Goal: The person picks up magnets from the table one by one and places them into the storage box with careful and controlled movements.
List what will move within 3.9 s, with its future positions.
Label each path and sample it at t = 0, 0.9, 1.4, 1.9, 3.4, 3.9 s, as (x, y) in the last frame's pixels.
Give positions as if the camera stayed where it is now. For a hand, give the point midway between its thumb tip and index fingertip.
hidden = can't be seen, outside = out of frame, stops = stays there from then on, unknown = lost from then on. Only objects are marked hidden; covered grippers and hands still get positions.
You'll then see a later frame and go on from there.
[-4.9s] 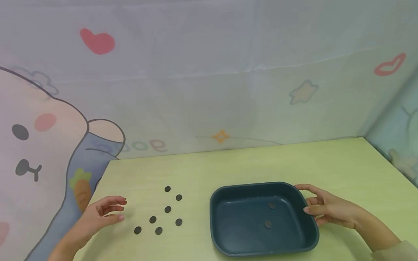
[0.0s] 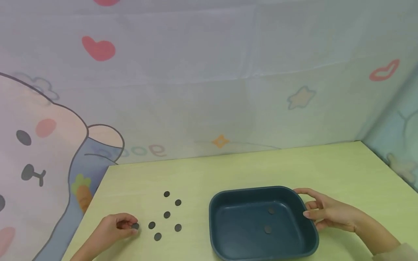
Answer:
small round black magnet: (135, 226) (151, 222) (160, 218) (171, 213) (212, 207) (228, 206)
left hand: (141, 222) (156, 217) (163, 213) (173, 208) (213, 203) (227, 202)

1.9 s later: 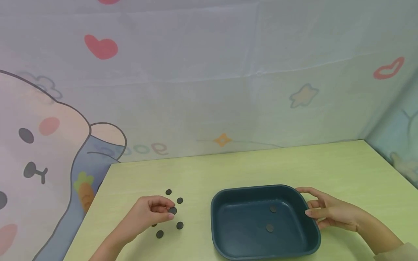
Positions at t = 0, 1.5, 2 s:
small round black magnet: (172, 211) (214, 205) (230, 204)
left hand: (175, 207) (214, 201) (228, 200)

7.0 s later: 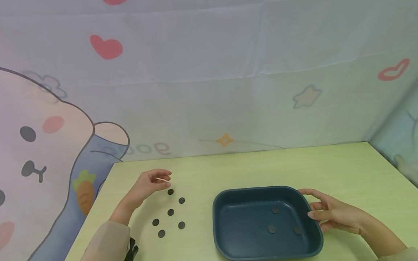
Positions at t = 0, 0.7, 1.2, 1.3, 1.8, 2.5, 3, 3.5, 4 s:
left hand: (173, 176) (171, 181) (172, 184) (173, 184) (174, 187) stops

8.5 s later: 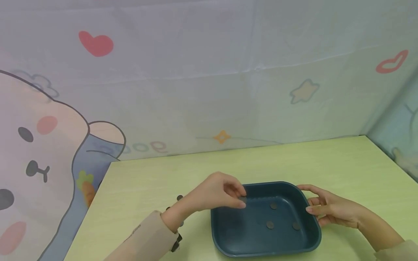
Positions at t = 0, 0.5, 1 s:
small round black magnet: (242, 199) (255, 197) (264, 195)
left hand: (241, 197) (252, 195) (260, 194)

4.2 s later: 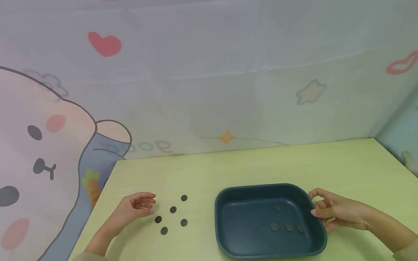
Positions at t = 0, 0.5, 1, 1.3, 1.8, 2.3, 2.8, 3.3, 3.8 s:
small round black magnet: (158, 220) (158, 220) (158, 220) (159, 220) (158, 218) (157, 217) (159, 216) (160, 206) (164, 202)
left hand: (157, 199) (160, 209) (162, 212) (163, 215) (162, 214) (162, 212) (163, 211) (164, 202) (168, 197)

